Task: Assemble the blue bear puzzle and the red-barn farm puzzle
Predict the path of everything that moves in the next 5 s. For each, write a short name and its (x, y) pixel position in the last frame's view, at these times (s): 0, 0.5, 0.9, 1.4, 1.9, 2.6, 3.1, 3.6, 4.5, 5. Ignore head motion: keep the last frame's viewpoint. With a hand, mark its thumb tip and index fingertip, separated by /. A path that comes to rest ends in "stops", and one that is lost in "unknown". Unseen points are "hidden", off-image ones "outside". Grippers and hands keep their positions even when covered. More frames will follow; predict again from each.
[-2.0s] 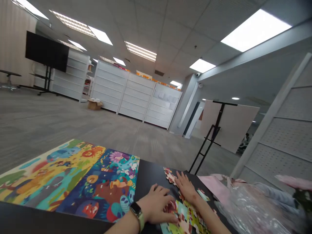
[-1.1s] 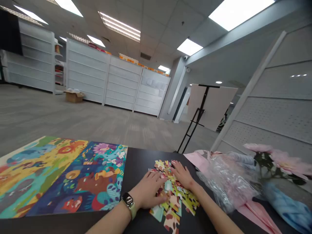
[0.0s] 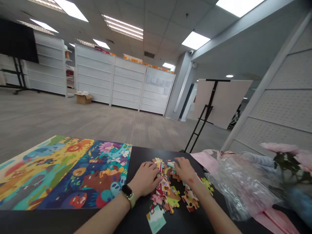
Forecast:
pile of loose farm puzzle pieces: (175, 187) (180, 188) (190, 188) stops
red barn piece with teal and yellow patches: hidden (157, 164) (145, 157) (143, 163) (144, 162) (141, 163) (142, 163) (144, 166) (144, 170) (143, 170)
mint puzzle piece with red roof edge: (171, 164) (169, 161) (160, 161) (154, 167) (155, 167) (159, 168) (161, 164) stops
red barn piece with white crossed window: hidden (159, 188) (159, 188) (159, 188) (159, 188) (159, 188) (159, 185) (159, 179) (152, 176) (152, 176)
left hand: (162, 179)/(161, 176) (157, 172)/(161, 163) (146, 159)/(146, 158) (146, 162)/(142, 159) (145, 162)/(142, 158) (146, 165)/(143, 161) (144, 163)/(143, 161) (147, 166)/(145, 164) (150, 175)/(147, 167) (149, 177)/(147, 168)
right hand: (176, 165)/(175, 163) (172, 161)/(172, 158) (162, 161)/(161, 157) (156, 167)/(154, 161) (157, 166)/(155, 161) (163, 166)/(159, 166) (163, 193)/(161, 184) (160, 181)/(160, 179) (154, 175)/(155, 168) (153, 176)/(154, 169)

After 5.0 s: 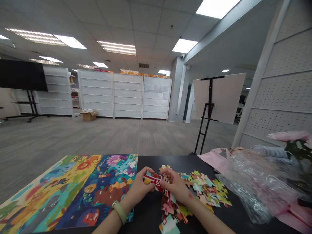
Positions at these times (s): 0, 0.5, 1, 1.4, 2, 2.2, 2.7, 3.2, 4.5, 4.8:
red barn piece with teal and yellow patches: (150, 177) (150, 177) (151, 178) (149, 170) (151, 171) (151, 171) (150, 172) (150, 170) (151, 176) (150, 173)
red barn piece with white crossed window: (158, 183) (159, 183) (159, 182) (158, 182) (156, 182) (157, 181) (157, 183) (157, 181) (160, 181) (158, 176)
left hand: (156, 185)/(153, 175) (151, 185)/(153, 173) (152, 178)/(153, 174) (152, 171)/(147, 170) (155, 172)/(148, 171) (155, 173)/(148, 171) (158, 179)/(148, 172) (154, 173)/(150, 169) (158, 180)/(154, 170) (156, 175)/(152, 167)

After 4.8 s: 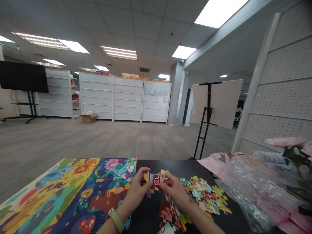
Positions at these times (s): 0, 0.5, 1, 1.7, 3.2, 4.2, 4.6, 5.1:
red barn piece with teal and yellow patches: (149, 177) (149, 180) (151, 183) (149, 183) (151, 188) (152, 185) (153, 186) (164, 196)
red barn piece with white crossed window: (157, 181) (161, 175) (160, 178) (162, 183) (160, 191) (159, 184) (160, 177) (158, 180)
left hand: (154, 180)/(151, 172) (153, 182)/(151, 176) (152, 185)/(154, 178) (152, 182)/(152, 178) (157, 185)/(156, 181) (156, 180)/(154, 178) (155, 179)/(153, 181) (159, 188)/(158, 183)
right hand: (159, 182)/(157, 179) (164, 175)/(161, 171) (163, 176)/(160, 168) (164, 176)/(159, 173) (161, 182)/(158, 176) (165, 174)/(159, 176) (153, 186)/(156, 199) (160, 184)/(168, 195)

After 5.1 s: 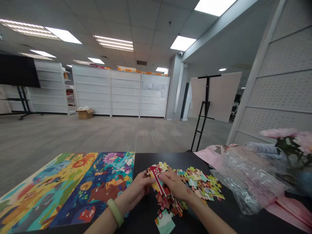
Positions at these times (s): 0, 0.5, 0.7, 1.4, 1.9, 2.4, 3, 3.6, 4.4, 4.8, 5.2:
red barn piece with teal and yellow patches: (162, 186) (164, 198) (162, 187) (149, 167) (150, 167) (152, 172) (166, 198) (166, 199) (163, 201) (159, 217) (180, 230)
mint puzzle piece with red roof edge: (162, 166) (162, 166) (162, 166) (163, 170) (161, 170) (163, 166) (159, 179) (158, 179) (158, 181) (141, 205) (140, 231)
red barn piece with white crossed window: (156, 172) (153, 186) (149, 180) (138, 168) (139, 169) (143, 171) (155, 188) (156, 189) (155, 191) (138, 224) outside
left hand: (157, 179)/(155, 174) (158, 206)/(160, 176) (158, 193)/(157, 170) (150, 170)/(142, 160) (150, 171)/(142, 160) (152, 177)/(147, 164) (160, 206)/(161, 173) (161, 206)/(162, 186) (163, 190)/(163, 183) (139, 208)/(138, 204) (129, 233)/(137, 209)
right hand: (158, 175)/(166, 185) (155, 189)/(167, 196) (164, 165)/(164, 179) (166, 163)/(163, 162) (163, 166)/(163, 167) (165, 164)/(164, 157) (158, 175)/(158, 169) (158, 175)/(157, 172) (160, 174)/(158, 167) outside/(163, 226) (179, 232)/(175, 228)

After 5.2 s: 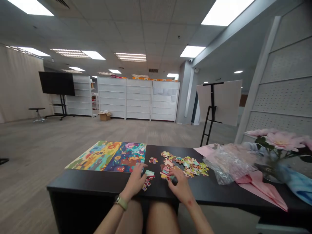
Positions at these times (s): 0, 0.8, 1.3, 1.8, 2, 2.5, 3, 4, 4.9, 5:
red barn piece with teal and yellow patches: (171, 178) (160, 181) (159, 184) (160, 189) (159, 190) (160, 189) (159, 190) (159, 190) (158, 185) (158, 185)
mint puzzle piece with red roof edge: (150, 174) (150, 174) (153, 175) (151, 177) (151, 177) (151, 177) (152, 178) (151, 178) (153, 167) (152, 166)
red barn piece with white crossed window: (147, 183) (148, 182) (152, 182) (152, 186) (151, 187) (152, 184) (151, 185) (151, 185) (154, 173) (153, 171)
brown and purple puzzle piece: (153, 160) (153, 160) (153, 160) (153, 160) (153, 160) (153, 160) (153, 160) (153, 160) (161, 167) (157, 181)
left hand: (144, 176)/(148, 168) (144, 188)/(150, 178) (148, 188)/(155, 181) (148, 194)/(155, 183) (148, 196)/(155, 185) (148, 196)/(153, 182) (148, 196)/(153, 181) (149, 195)/(152, 181) (151, 179)/(156, 171) (150, 176)/(156, 169)
right hand: (170, 179)/(168, 177) (167, 185)/(165, 184) (166, 188)/(163, 187) (168, 191)/(163, 191) (167, 195)/(163, 192) (157, 199)/(154, 188) (157, 199)/(152, 187) (156, 193)/(152, 189) (162, 169)/(158, 164) (161, 180)/(154, 178)

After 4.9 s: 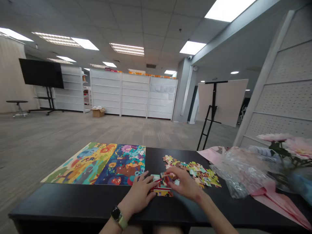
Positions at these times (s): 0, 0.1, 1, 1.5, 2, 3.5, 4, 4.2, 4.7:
mint puzzle piece with red roof edge: (156, 178) (155, 177) (156, 180) (157, 180) (157, 180) (151, 183) stops
red barn piece with white crossed window: (158, 186) (156, 184) (155, 187) (156, 186) (157, 186) (152, 192) stops
brown and purple puzzle piece: (166, 178) (162, 198) (159, 196) (161, 194) (162, 195) hidden hidden hidden hidden
left hand: (155, 194)/(160, 184) (153, 191)/(160, 181) (146, 197)/(155, 196) (151, 200)/(157, 196) (152, 203)/(157, 198) (149, 212)/(155, 197) unknown
right hand: (169, 182)/(163, 175) (169, 198)/(159, 195) (163, 200)/(161, 201) (170, 195)/(163, 195) (174, 197)/(166, 195) (184, 188)/(182, 186) (196, 176)/(188, 171) (190, 180)/(183, 177) (189, 181)/(184, 173)

